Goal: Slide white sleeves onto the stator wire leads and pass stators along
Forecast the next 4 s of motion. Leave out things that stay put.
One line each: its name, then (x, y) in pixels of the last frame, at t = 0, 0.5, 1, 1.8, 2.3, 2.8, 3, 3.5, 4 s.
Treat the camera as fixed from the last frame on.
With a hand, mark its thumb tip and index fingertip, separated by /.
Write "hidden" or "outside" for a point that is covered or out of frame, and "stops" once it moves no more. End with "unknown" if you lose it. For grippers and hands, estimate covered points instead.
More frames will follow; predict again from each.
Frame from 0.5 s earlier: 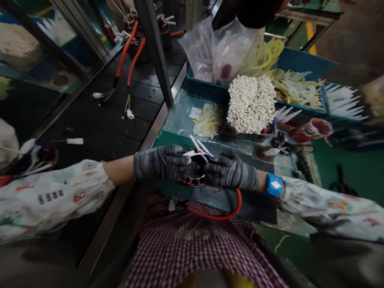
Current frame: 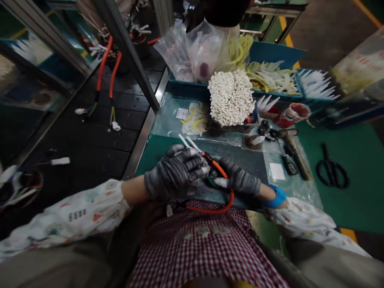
stator with orange cable and white sleeves: (193, 168) (193, 169) (194, 170) (184, 165) (186, 163) (188, 165) (187, 165) (186, 165) (193, 178)
curved yellow insulation paper: hidden hidden hidden hidden (185, 114) (197, 174) (198, 176) hidden hidden
left hand: (200, 189)/(208, 171) (207, 171)/(213, 173) (215, 189)/(215, 168) (186, 122)/(183, 124) (190, 108)/(188, 110) (189, 184)/(195, 173) (183, 181)/(195, 174) (173, 167)/(171, 144) (192, 200)/(195, 161)
right hand: (212, 180)/(205, 158) (229, 183)/(227, 157) (218, 183)/(216, 184) (204, 163)/(198, 162) (210, 158)/(205, 157) (222, 151)/(214, 149) (209, 161)/(203, 156) (178, 177)/(174, 170) (187, 193)/(182, 191)

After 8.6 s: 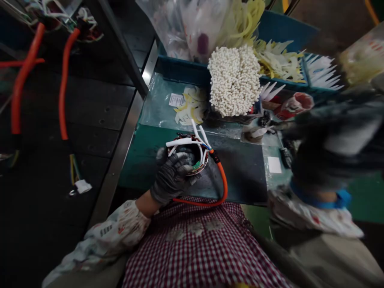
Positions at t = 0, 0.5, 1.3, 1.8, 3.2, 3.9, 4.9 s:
thin white tie: hidden (207, 183) (198, 174) (199, 167) hidden hidden hidden
left hand: (194, 171)/(191, 169) (197, 173)/(192, 169) (196, 174)/(196, 172) (197, 175)/(197, 169) (176, 173)/(175, 170) (187, 166)/(185, 165) (188, 172)/(185, 166)

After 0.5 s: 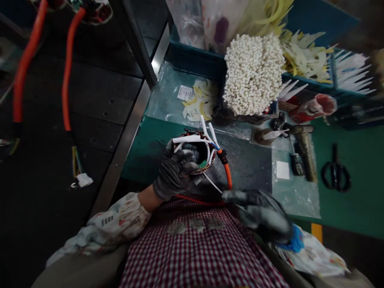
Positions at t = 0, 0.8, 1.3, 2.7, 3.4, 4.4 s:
thin white tie: (212, 183) (204, 173) (205, 166) hidden hidden hidden
left hand: (201, 171)/(197, 167) (201, 172)/(201, 170) (202, 173)/(202, 167) (180, 169)/(179, 167) (191, 163)/(190, 162) (192, 169)/(190, 163)
right hand: (223, 202)/(212, 194) (205, 166)/(203, 163) (206, 178)/(200, 175) (207, 143)/(206, 124) (217, 95)/(219, 94) (219, 198)/(202, 193)

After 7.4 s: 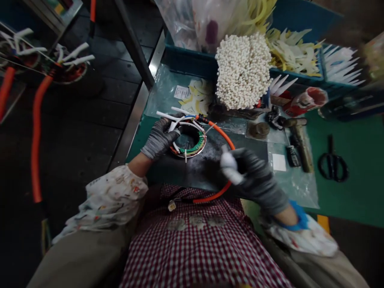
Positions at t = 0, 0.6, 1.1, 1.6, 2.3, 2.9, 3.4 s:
stator with orange cable and white sleeves: (188, 138) (188, 153) (188, 170) (203, 153) (214, 145) (213, 145) (203, 148)
small white glue bottle: (228, 162) (205, 181) (207, 181) (225, 173) (233, 154) (276, 138) (266, 127)
thin white tie: (186, 157) (192, 174) (200, 195) (210, 187) (225, 177) (218, 177) (200, 185)
thin white tie: (208, 130) (210, 152) (213, 177) hidden hidden (237, 156) (228, 168)
right hand: (224, 168)/(225, 159) (199, 184)/(195, 173) (201, 183)/(197, 175) (214, 173)/(217, 169) (225, 153)/(228, 149) (276, 141)/(269, 133) (275, 134)/(274, 113)

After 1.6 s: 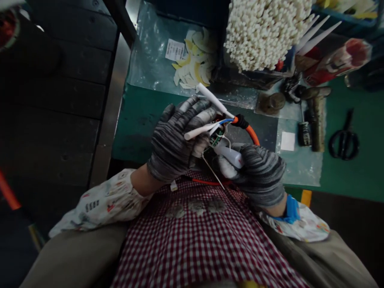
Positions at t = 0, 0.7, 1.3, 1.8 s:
stator with orange cable and white sleeves: (204, 132) (217, 122) (216, 122) (205, 126)
small white glue bottle: (229, 155) (238, 133) (292, 112) (283, 97)
thin white tie: (214, 173) (229, 159) (221, 160) (201, 170)
thin white tie: hidden hidden (246, 135) (234, 149)
left hand: (211, 136)/(219, 111) (237, 91)/(226, 95) (230, 102)/(223, 94) (192, 137)/(210, 96)
right hand: (216, 156)/(219, 151) (230, 132)/(233, 127) (293, 115)/(284, 105) (293, 106)/(297, 78)

